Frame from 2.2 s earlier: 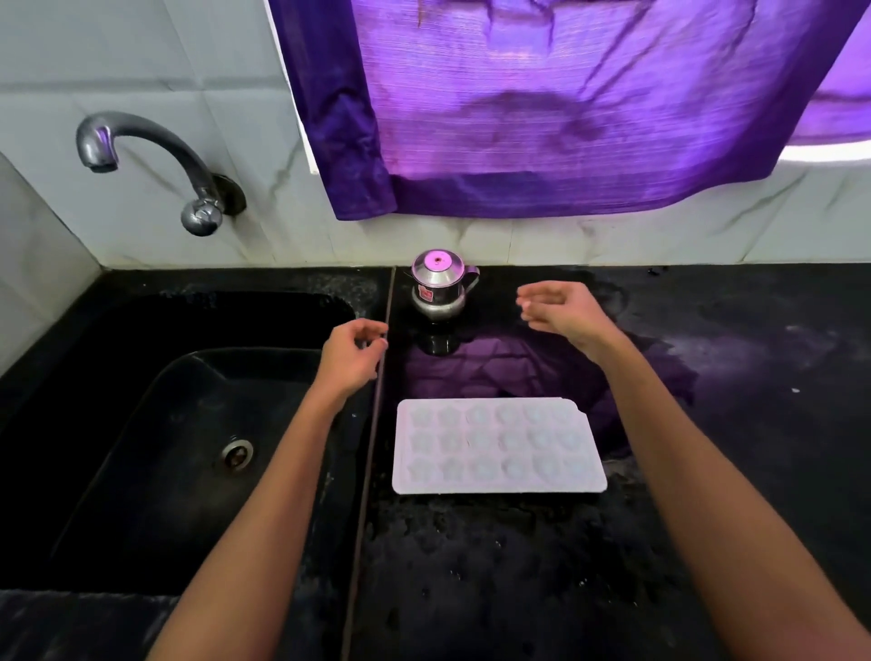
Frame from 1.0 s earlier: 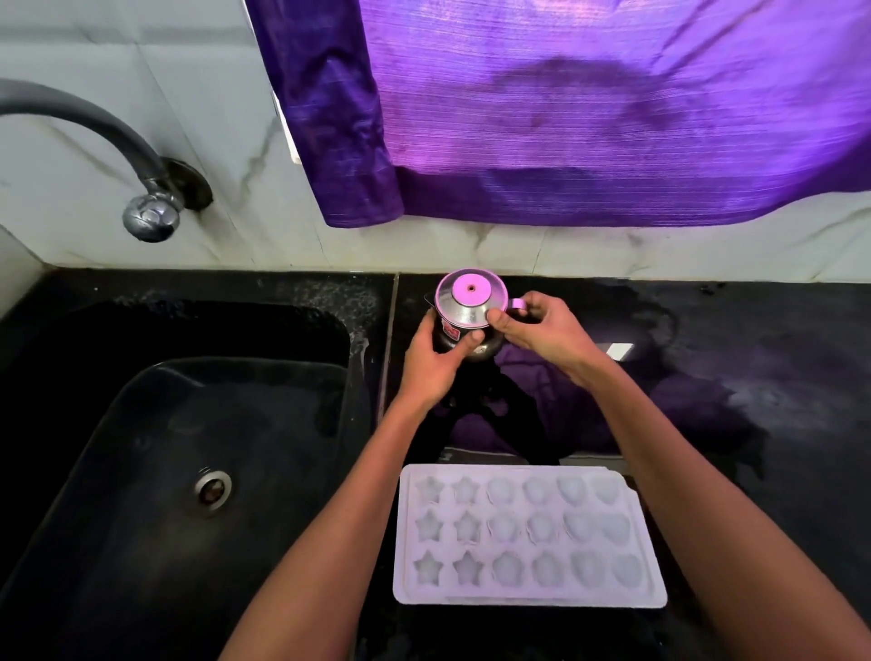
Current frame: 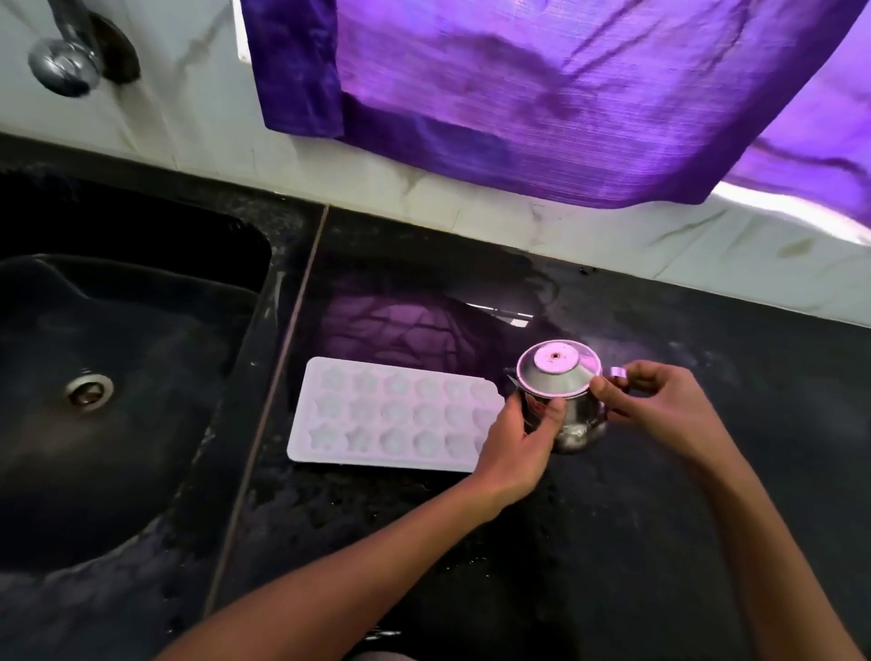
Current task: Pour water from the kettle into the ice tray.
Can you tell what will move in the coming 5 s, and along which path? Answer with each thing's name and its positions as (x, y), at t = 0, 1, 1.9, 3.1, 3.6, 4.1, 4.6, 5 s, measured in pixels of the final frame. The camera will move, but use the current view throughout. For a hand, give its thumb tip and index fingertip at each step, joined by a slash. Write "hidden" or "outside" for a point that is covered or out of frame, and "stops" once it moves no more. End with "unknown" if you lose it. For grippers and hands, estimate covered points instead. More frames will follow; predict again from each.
small steel kettle: (561, 391) (571, 395) (578, 421) (586, 419) (586, 437) (591, 462) (596, 463) (604, 450)
left hand: (564, 396)/(548, 385) (570, 401)/(559, 395) (577, 426)/(566, 405) (584, 427)/(569, 402) (583, 443)/(564, 412) (587, 471)/(567, 439) (593, 472)/(573, 446) (608, 466)/(577, 426)
right hand: (590, 388)/(595, 389) (601, 390)/(607, 393) (613, 422)/(614, 420) (624, 424)/(624, 421) (618, 441)/(627, 442) (620, 461)/(634, 465) (627, 460)/(636, 462) (647, 458)/(647, 448)

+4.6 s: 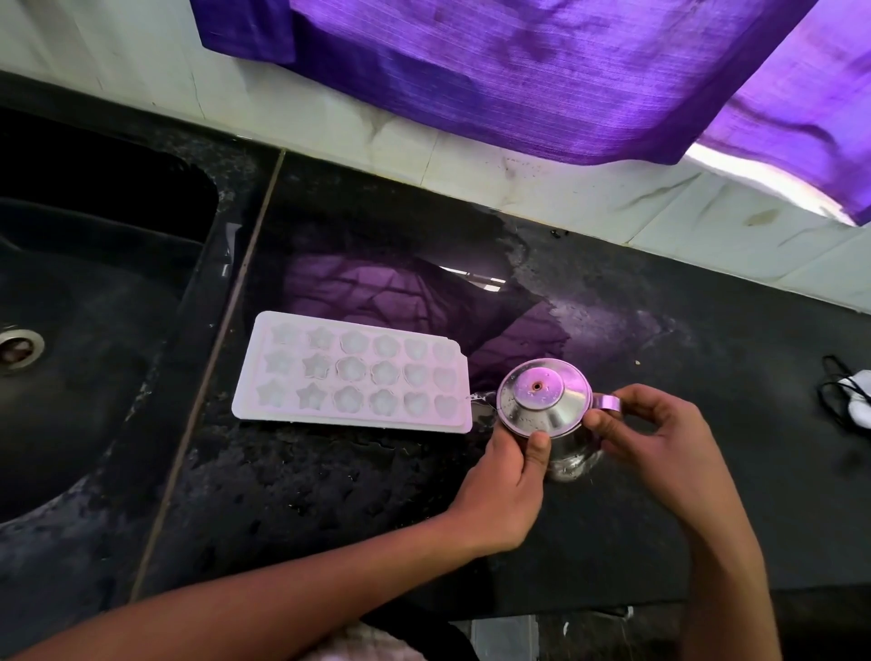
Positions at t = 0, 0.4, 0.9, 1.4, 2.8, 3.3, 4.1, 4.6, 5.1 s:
small steel kettle: (550, 417) (558, 404) (539, 355) (508, 344) (513, 342) (513, 362) (514, 362) (513, 369) (512, 384)
left hand: (547, 427)/(531, 403) (561, 420)/(535, 382) (539, 365)/(518, 333) (503, 349)/(494, 330) (515, 350)/(493, 336) (516, 366)/(491, 370) (522, 366)/(494, 367) (541, 395)/(475, 355) (538, 402)/(480, 370)
right hand: (580, 414)/(589, 416) (599, 410)/(601, 401) (579, 363)/(580, 361) (537, 337)/(544, 342) (554, 342)/(554, 341) (548, 358)/(551, 357) (553, 356)/(554, 356) (556, 370)/(557, 366) (550, 381)/(550, 377)

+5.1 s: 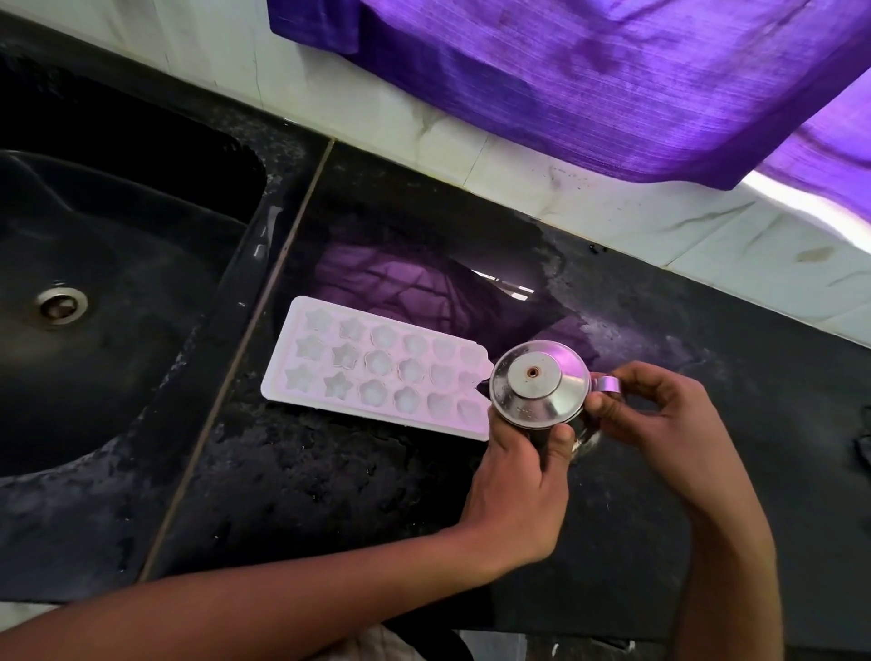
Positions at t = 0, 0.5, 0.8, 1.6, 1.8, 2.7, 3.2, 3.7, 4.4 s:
small steel kettle: (543, 398) (543, 399) (545, 399) (522, 338) (510, 337) (509, 343) (517, 338) (502, 369) (501, 375)
left hand: (569, 420)/(510, 379) (568, 419)/(513, 386) (569, 417)/(512, 383) (526, 337)/(506, 331) (509, 329)/(490, 335) (502, 332)/(488, 345) (511, 332)/(496, 329) (478, 390)/(493, 358) (471, 385)/(499, 382)
right hand: (586, 400)/(585, 396) (584, 401)/(583, 393) (586, 401)/(585, 394) (561, 336)/(562, 335) (537, 327)/(549, 331) (531, 328)/(544, 334) (547, 333)/(557, 334) (533, 366)/(544, 365) (526, 365)/(542, 365)

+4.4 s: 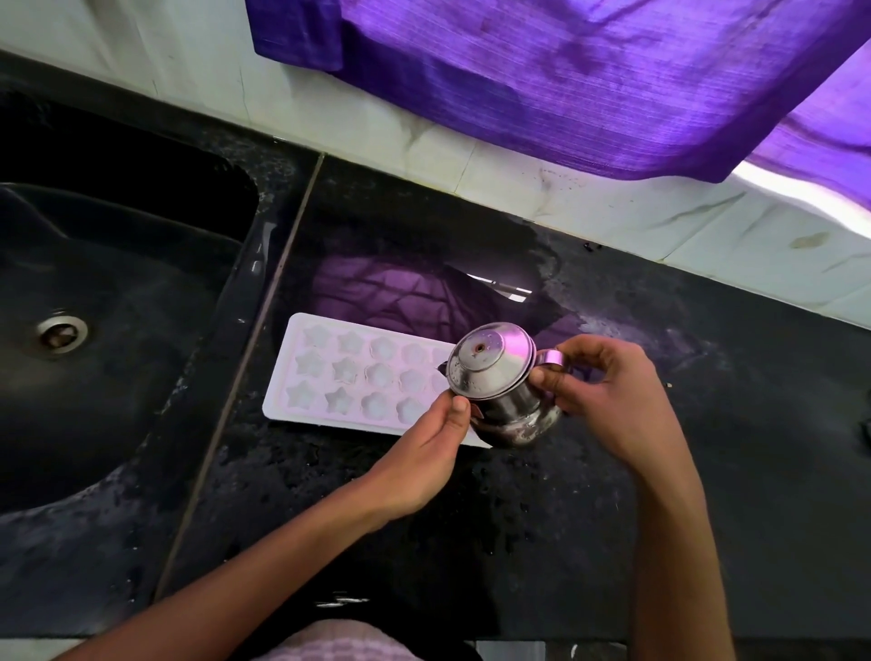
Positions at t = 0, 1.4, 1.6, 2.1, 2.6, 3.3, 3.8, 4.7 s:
small steel kettle: (501, 383) (506, 401) (507, 403) (511, 404) (514, 389) (472, 346) (470, 342) (463, 344)
left hand: (471, 395)/(499, 390) (494, 442)/(478, 384) (489, 442)/(478, 389) (499, 446)/(483, 386) (509, 451)/(471, 370) unknown
right hand: (525, 372)/(541, 371) (529, 391)/(546, 390) (530, 393)/(546, 390) (535, 392)/(553, 390) (551, 385)/(560, 380) (496, 328)/(509, 329) (492, 322)/(504, 327) (499, 335)/(504, 334)

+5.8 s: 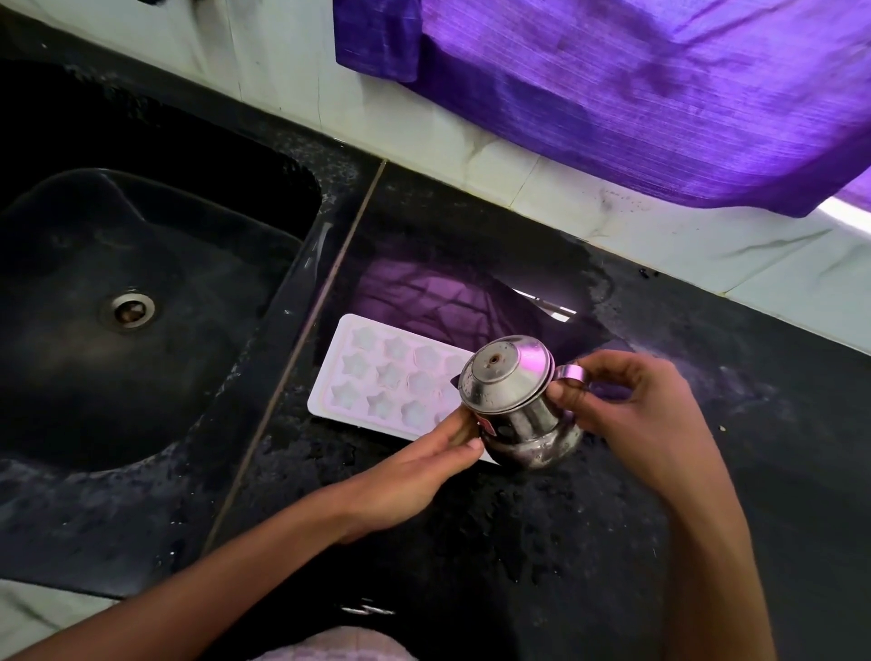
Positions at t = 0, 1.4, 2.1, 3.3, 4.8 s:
small steel kettle: (519, 401) (511, 426) (515, 415) (474, 343) (473, 363)
left hand: (485, 446)/(495, 389) (483, 473)/(491, 415) (483, 474)/(486, 407) (457, 393)/(450, 339) (461, 417)/(454, 356)
right hand: (540, 389)/(556, 388) (538, 420)/(547, 413) (551, 410)/(557, 400) (512, 312)/(508, 308) (512, 331)/(505, 325)

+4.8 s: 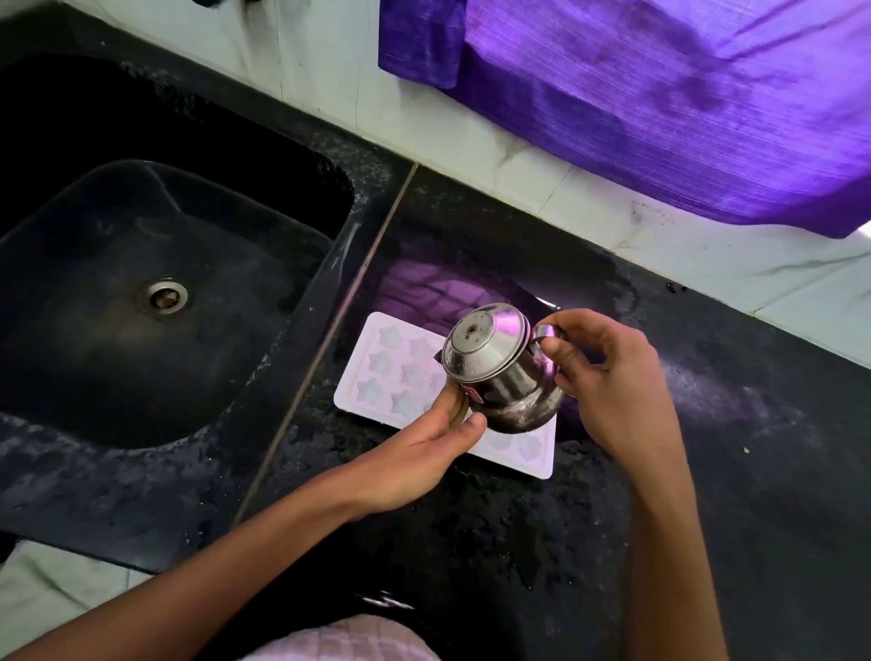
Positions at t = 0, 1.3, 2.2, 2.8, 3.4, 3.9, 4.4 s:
small steel kettle: (501, 367) (493, 391) (498, 398) (504, 380) (478, 331) (471, 327) (470, 326)
left hand: (486, 419)/(480, 359) (476, 474)/(467, 385) (478, 473)/(473, 397) (495, 470)/(465, 366) (477, 391)/(458, 318) (463, 390)/(457, 325) (463, 387)/(457, 321)
right hand: (542, 337)/(535, 331) (540, 365)/(531, 358) (539, 369)/(533, 361) (561, 356)/(549, 348) (526, 299)/(501, 278) (509, 291)/(488, 272) (506, 293)/(488, 270)

